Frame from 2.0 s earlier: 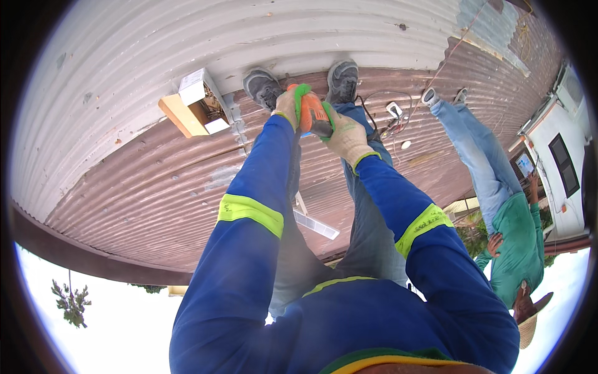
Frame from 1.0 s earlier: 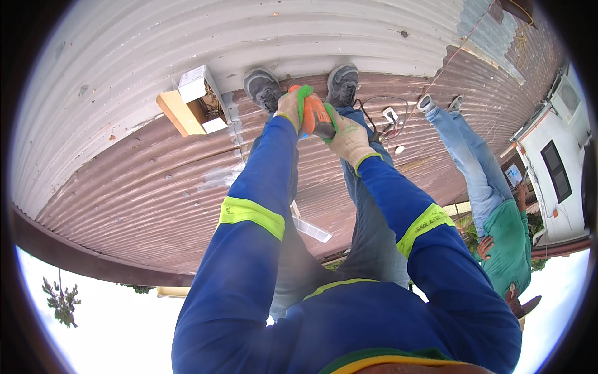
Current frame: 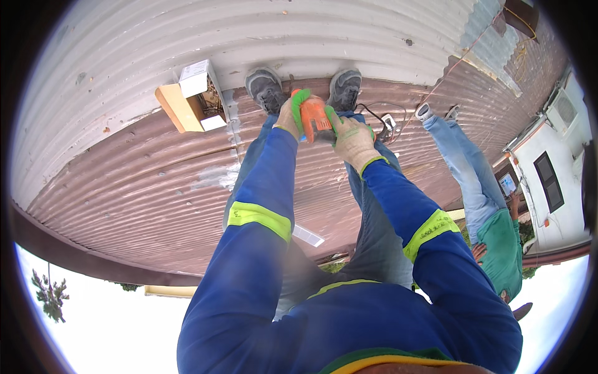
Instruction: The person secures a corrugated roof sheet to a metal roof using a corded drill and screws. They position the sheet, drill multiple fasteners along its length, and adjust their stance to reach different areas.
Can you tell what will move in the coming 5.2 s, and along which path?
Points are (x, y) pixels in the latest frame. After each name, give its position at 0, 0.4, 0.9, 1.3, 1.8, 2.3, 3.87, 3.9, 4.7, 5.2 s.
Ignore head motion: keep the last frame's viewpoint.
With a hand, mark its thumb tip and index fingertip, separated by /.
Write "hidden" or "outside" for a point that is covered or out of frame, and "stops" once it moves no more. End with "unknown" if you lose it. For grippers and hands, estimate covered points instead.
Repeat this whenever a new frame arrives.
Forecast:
orange corded drill: (314, 114) (316, 112) (317, 111) (316, 111) (316, 115) (368, 168) outside outside (380, 348) (331, 337)
left hand: (307, 92)/(314, 96) (309, 88)/(314, 92) (308, 85)/(313, 90) (307, 86)/(313, 92) (307, 88)/(315, 95) (370, 140)/(351, 128) (395, 365)/(404, 366) (396, 365)/(404, 366) outside/(402, 352) (247, 330)/(291, 306)
right hand: (339, 138)/(330, 109) (338, 137)/(332, 106) (330, 139)/(335, 104) (330, 139)/(334, 107) (330, 141)/(334, 108) (373, 194)/(385, 167) outside outside (392, 316)/(410, 308) (366, 353)/(372, 342)

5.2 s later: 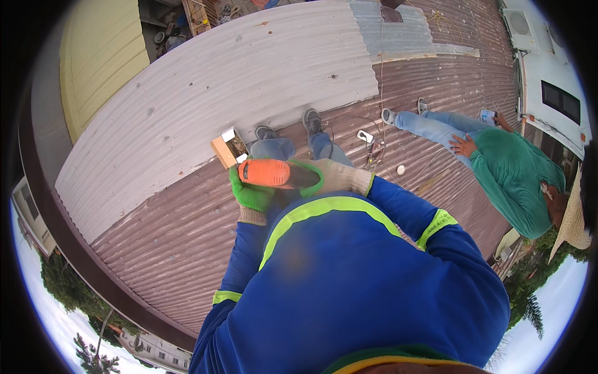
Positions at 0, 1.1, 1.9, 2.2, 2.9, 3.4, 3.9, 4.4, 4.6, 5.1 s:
orange corded drill: (269, 174) (291, 179) (291, 139) (291, 140) (291, 138) (294, 138) (295, 137) (300, 136) (302, 136) (305, 134)
left hand: (229, 170)/(248, 156) (249, 162)/(267, 155) (281, 123)/(290, 128) (284, 127)/(289, 131) (282, 127)/(288, 128) (287, 128)/(291, 130) (286, 126)/(290, 128) (289, 126)/(293, 128) (292, 126)/(295, 128) (294, 125)/(299, 129)
right hand: (303, 193)/(286, 163) (333, 197)/(308, 163) (309, 151)/(300, 131) (305, 149)/(298, 132) (300, 148)/(297, 130) (306, 148)/(298, 129) (305, 146)/(299, 129) (312, 146)/(304, 128) stops

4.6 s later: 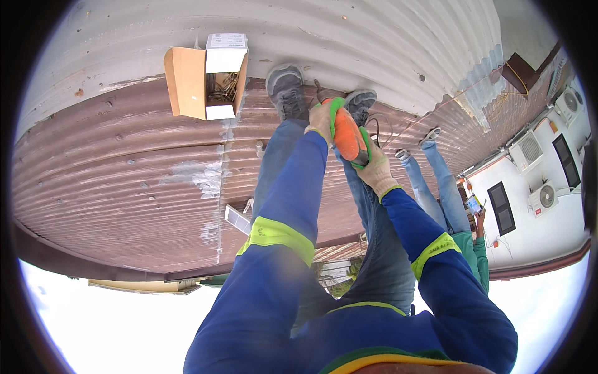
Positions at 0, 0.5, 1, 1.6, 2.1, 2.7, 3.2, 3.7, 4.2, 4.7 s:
orange corded drill: (346, 132) (351, 132) (347, 133) (365, 184) (403, 311) (398, 354) (419, 360) outside outside outside
left hand: (340, 100)/(340, 105) (344, 101)/(341, 106) (339, 101)/(336, 106) (391, 176)/(373, 146) (429, 331)/(447, 318) (425, 346)/(444, 332) (452, 352)/(469, 337) unknown
right hand: (352, 162)/(361, 128) (355, 159)/(366, 128) (354, 161)/(363, 129) (364, 211)/(379, 176) (377, 296)/(403, 283) (388, 246)/(398, 228) (398, 298)/(434, 270) outside outside outside

